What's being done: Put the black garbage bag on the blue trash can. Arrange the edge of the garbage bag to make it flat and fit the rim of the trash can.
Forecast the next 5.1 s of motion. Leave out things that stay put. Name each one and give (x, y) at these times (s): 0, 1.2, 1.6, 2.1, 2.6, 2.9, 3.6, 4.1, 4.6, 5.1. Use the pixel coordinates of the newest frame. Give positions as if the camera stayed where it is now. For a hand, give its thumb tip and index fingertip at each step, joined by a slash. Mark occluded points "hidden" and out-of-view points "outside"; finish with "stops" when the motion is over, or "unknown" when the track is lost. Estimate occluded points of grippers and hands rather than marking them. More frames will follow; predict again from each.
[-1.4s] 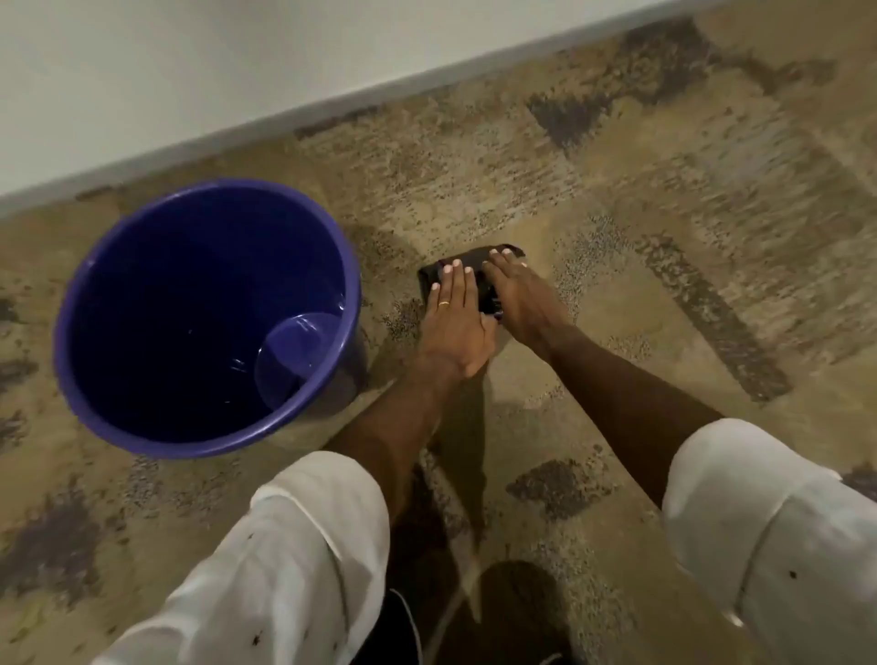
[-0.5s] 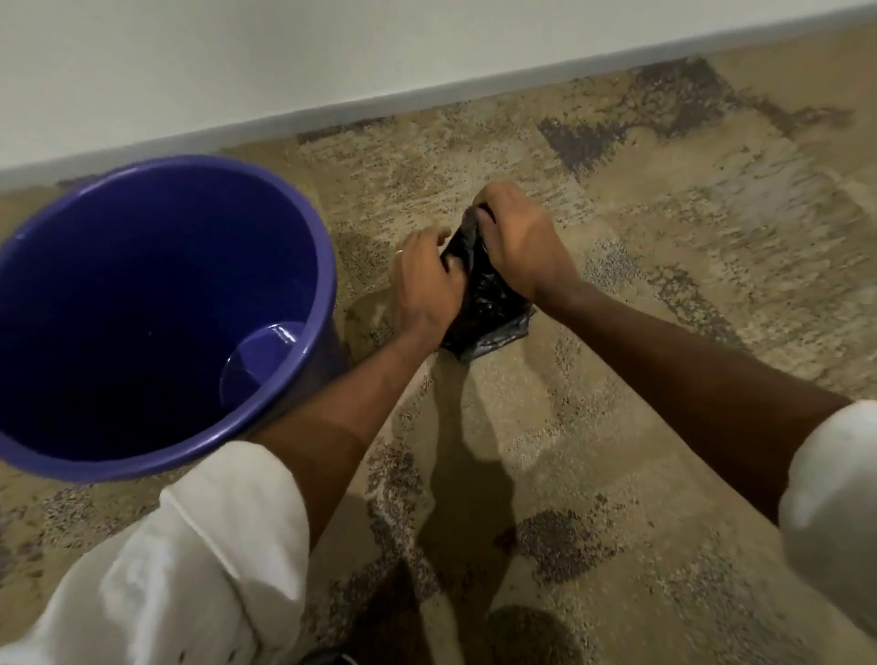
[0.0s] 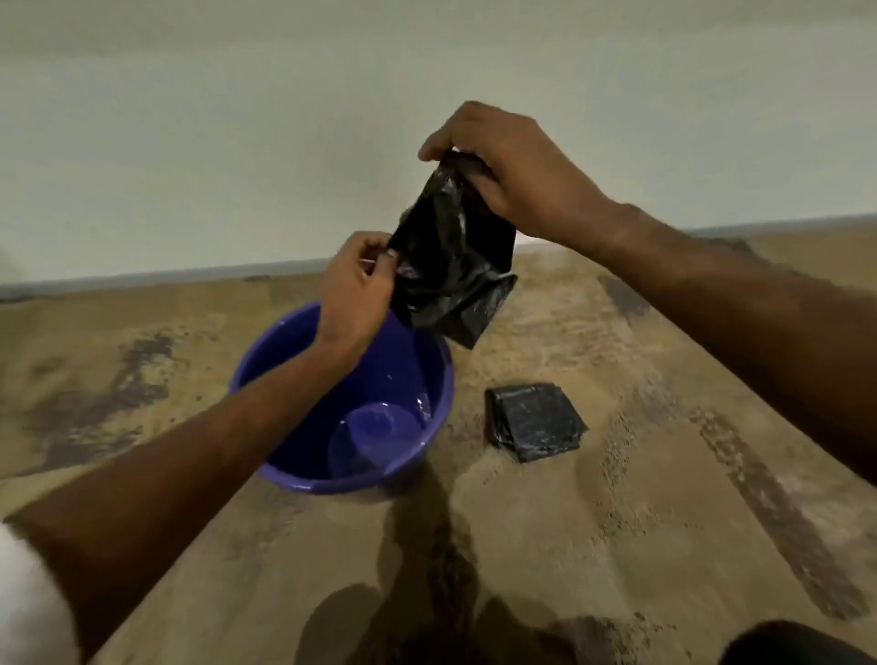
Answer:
black garbage bag: (452, 254) (296, 385) (292, 390) (355, 445) (344, 400) (346, 381) (356, 395) (356, 399) (364, 394) (350, 399)
left hand: (391, 254)/(395, 243) (262, 406)/(192, 300) (231, 488)/(120, 341) (288, 560)/(214, 421) (246, 460)/(262, 349) (267, 374)/(262, 346) (248, 336)/(259, 317) (237, 369)/(254, 349) (218, 338)/(230, 344) (272, 346)/(277, 353)
right hand: (468, 160)/(433, 155) (319, 413)/(291, 427) (394, 410)/(391, 314) (437, 469)/(434, 371) (436, 331)/(431, 330) (393, 311)/(403, 294) (366, 301)/(370, 291) (346, 308)/(373, 323) (376, 291)/(388, 297) (390, 321)/(397, 331)

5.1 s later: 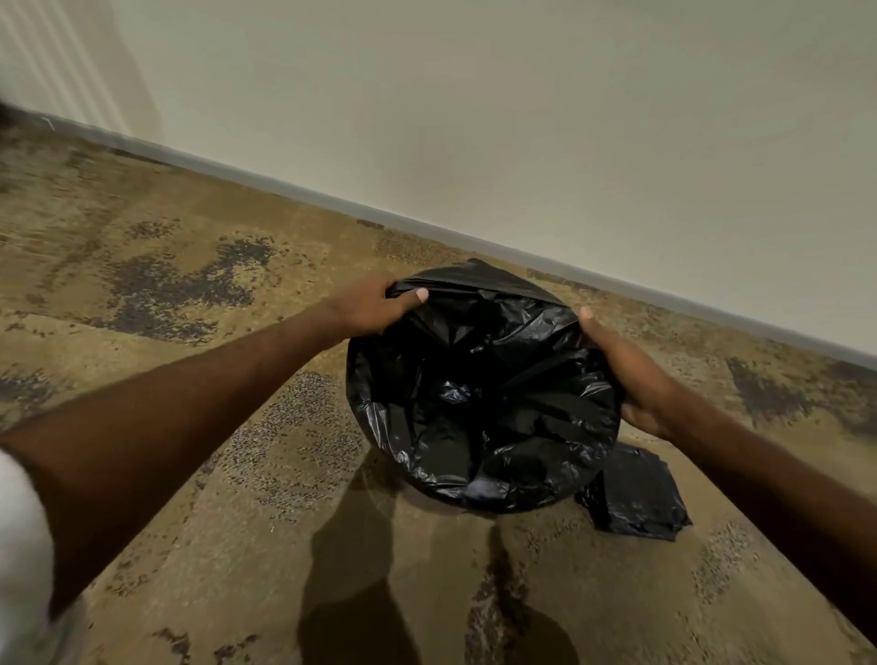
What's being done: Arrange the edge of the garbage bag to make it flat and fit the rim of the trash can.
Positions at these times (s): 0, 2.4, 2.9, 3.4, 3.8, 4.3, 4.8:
black garbage bag: (484, 387) (486, 408) (473, 401) (471, 405) (478, 412) (489, 412) (478, 414)
left hand: (426, 293)/(418, 303) (395, 252)/(409, 304) (392, 335)/(395, 310) (393, 332)/(395, 307) (417, 343)/(403, 308) (427, 311)/(423, 319) (419, 320)/(402, 331)
right hand: (571, 317)/(552, 332) (524, 305)/(539, 313) (401, 488)/(406, 455) (451, 388)/(446, 383) (453, 364)/(451, 364) (360, 445)/(366, 408) (562, 550)/(539, 476)

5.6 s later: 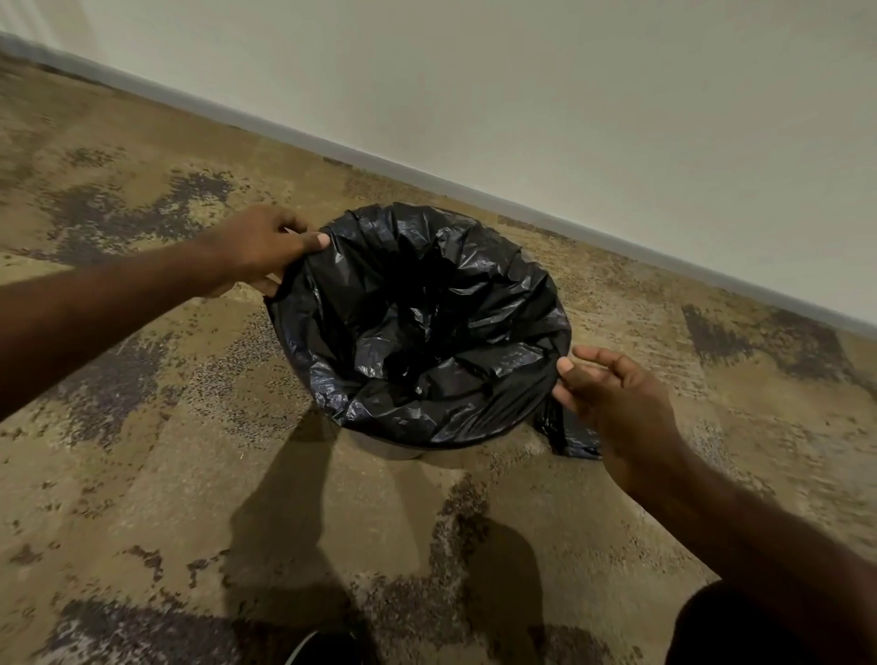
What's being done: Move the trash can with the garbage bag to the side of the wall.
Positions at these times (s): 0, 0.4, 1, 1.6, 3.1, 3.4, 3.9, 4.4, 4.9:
black garbage bag: (419, 325) (415, 323) (416, 328) (414, 331) (417, 334) (426, 336) (406, 204) outside outside
blue plastic trash can: (419, 336) (419, 336) (419, 336) (419, 336) (419, 336) (430, 335) (426, 181) outside outside
left hand: (326, 235)/(325, 245) (319, 246)/(320, 256) (324, 233)/(322, 256) (434, 428)/(418, 420) (312, 219)/(309, 247) (301, 261)/(311, 262) (193, 124)/(211, 144) outside outside
right hand: (563, 364)/(573, 351) (568, 355)/(595, 340) (608, 329)/(595, 298) (458, 348)/(442, 340) (517, 313)/(507, 293) (551, 366)/(540, 369) (572, 207)/(559, 195) outside outside

